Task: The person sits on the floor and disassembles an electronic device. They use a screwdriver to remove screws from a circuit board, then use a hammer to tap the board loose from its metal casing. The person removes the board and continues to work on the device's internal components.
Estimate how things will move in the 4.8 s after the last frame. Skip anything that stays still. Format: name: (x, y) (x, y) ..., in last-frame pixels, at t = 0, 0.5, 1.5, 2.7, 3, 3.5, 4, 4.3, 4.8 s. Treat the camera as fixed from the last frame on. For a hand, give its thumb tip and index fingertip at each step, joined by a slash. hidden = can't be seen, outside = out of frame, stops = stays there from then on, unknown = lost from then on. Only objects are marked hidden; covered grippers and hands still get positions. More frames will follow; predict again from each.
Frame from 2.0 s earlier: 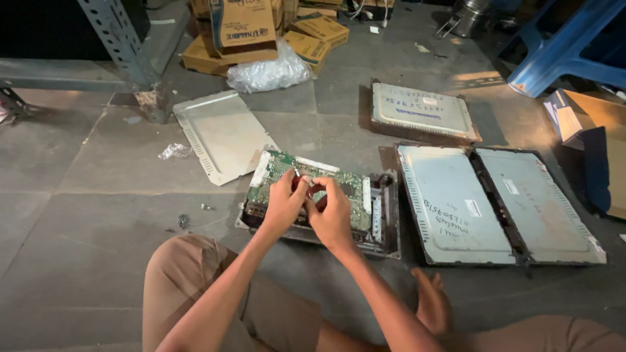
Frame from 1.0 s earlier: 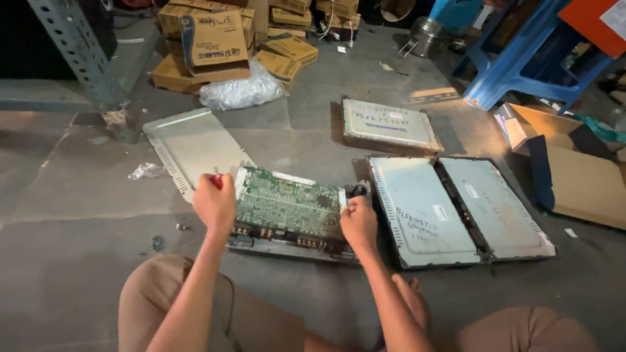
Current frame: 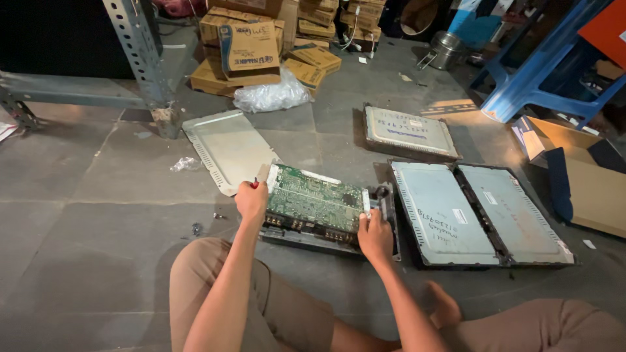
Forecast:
red-handled stubby screwdriver: (255, 184) (245, 182) (387, 209) (350, 213) (352, 213) (356, 219) stops
left hand: (262, 182)/(254, 187) (251, 177)/(247, 185) (286, 186)/(278, 174) (216, 204)/(212, 194) (199, 204)/(192, 198) (73, 218)/(119, 201) (54, 195)/(94, 183) (104, 187)/(133, 182) (195, 181)/(206, 178)
right hand: (362, 217)/(369, 215) (371, 217)/(375, 217) (384, 201)/(382, 201) (365, 200)/(356, 209) (366, 200)/(355, 208) (372, 202)/(358, 212) (374, 204)/(364, 215) stops

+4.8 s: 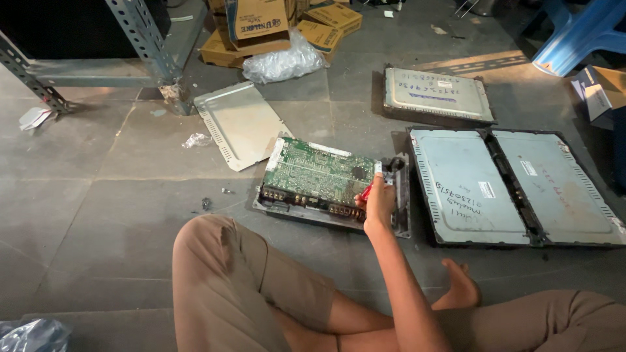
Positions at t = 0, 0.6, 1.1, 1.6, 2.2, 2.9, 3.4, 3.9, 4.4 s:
red-handled stubby screwdriver: (366, 194) (340, 177) (319, 164) (287, 161) (251, 159) (250, 159) (250, 159) (254, 178) hidden
paintbrush with black handle: hidden (367, 156) (363, 172) (347, 161) (371, 156) (369, 154) (306, 146) (308, 131) (305, 116)
left hand: (191, 152)/(205, 149) (334, 158)/(324, 164) (322, 156)/(314, 162) (259, 155)/(256, 165) (261, 156)/(259, 166) (256, 156)/(259, 166) (254, 157)/(256, 168) (251, 160)/(255, 164) (252, 157)/(254, 161)
right hand: (380, 173)/(373, 187) (345, 170)/(338, 164) (349, 167)/(349, 166) (333, 157)/(333, 154) (368, 166)/(376, 163) (359, 156)/(366, 158) (289, 149)/(288, 146) (295, 133)/(292, 127) (295, 122)/(292, 117)

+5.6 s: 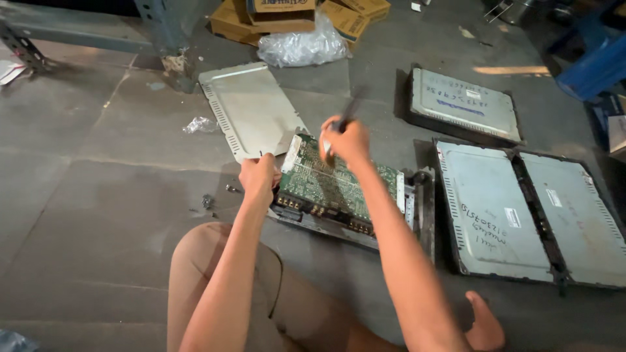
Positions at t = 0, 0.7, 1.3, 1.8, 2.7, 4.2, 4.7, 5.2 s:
paintbrush with black handle: (339, 127) (346, 127) (353, 134) (396, 131) (380, 160) (383, 189) (391, 211) (391, 211)
right hand: (330, 131)/(329, 130) (333, 129)/(335, 127) (349, 138)/(353, 138) (386, 143)/(394, 143) (362, 162)/(361, 163) (365, 193)/(363, 186) (382, 231)/(379, 219) (385, 232)/(387, 220)

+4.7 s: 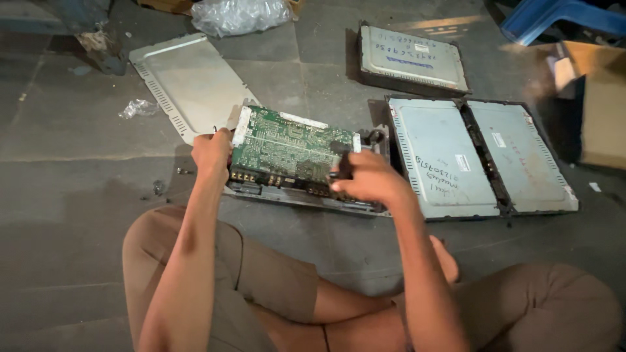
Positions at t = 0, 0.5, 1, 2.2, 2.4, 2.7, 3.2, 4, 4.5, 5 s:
red-handled stubby screwdriver: (216, 132) (216, 132) (216, 133) (229, 153) (227, 153) (228, 154) (227, 155) (215, 133) stops
paintbrush with black handle: (343, 170) (344, 170) (352, 164) (283, 162) (273, 162) (276, 165) (288, 159) (268, 129) (339, 106) (338, 99)
left hand: (225, 133)/(229, 143) (224, 131)/(228, 141) (225, 133)/(228, 142) (223, 129)/(225, 134) (221, 129)/(220, 129) (221, 129)/(221, 131) (219, 131)/(218, 130) (223, 130)/(223, 134) (217, 127)/(215, 130) (220, 129)/(224, 135)
right hand: (337, 191)/(334, 180) (340, 191)/(341, 179) (348, 182)/(352, 172) (260, 166)/(259, 154) (252, 167)/(253, 155) (255, 166)/(255, 155) (264, 162)/(266, 150) (273, 142)/(282, 146) (321, 119)/(325, 121) (325, 106)/(330, 107)

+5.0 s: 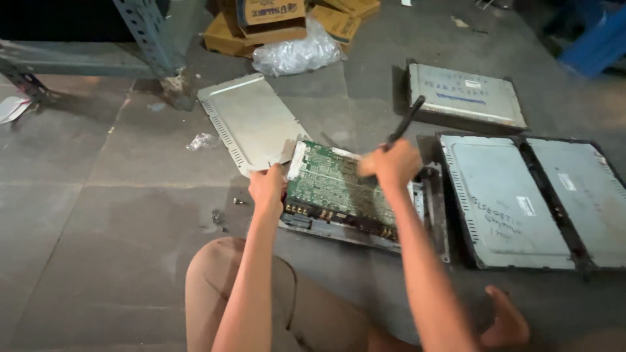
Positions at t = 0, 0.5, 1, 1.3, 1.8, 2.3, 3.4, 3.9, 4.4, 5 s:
paintbrush with black handle: (391, 140) (350, 129) (318, 184) (400, 168) (419, 157) (425, 179) (450, 171) (441, 183) (381, 186) (371, 197)
right hand: (378, 146)/(383, 147) (335, 132)/(338, 138) (322, 179)/(320, 171) (389, 167)/(390, 170) (400, 166)/(399, 167) (415, 180)/(415, 171) (433, 170)/(432, 171) (428, 187)/(429, 192) (370, 188)/(366, 188) (360, 202)/(360, 195)

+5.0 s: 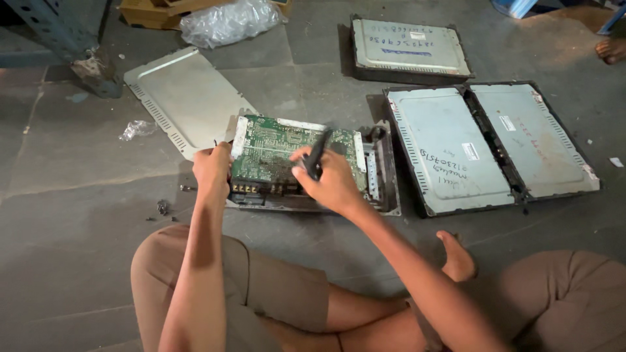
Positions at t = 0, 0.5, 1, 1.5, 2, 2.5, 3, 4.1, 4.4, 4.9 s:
paintbrush with black handle: (313, 161) (357, 157) (353, 169) (340, 158) (322, 166) (352, 162) (296, 172) (291, 129) (284, 109) (346, 117)
right hand: (302, 168)/(302, 161) (352, 178)/(353, 169) (341, 191)/(331, 184) (326, 175)/(326, 172) (308, 180)/(305, 175) (370, 181)/(375, 171) (286, 179)/(285, 171) (295, 136)/(300, 129) (267, 113)/(267, 106) (332, 116)/(337, 115)

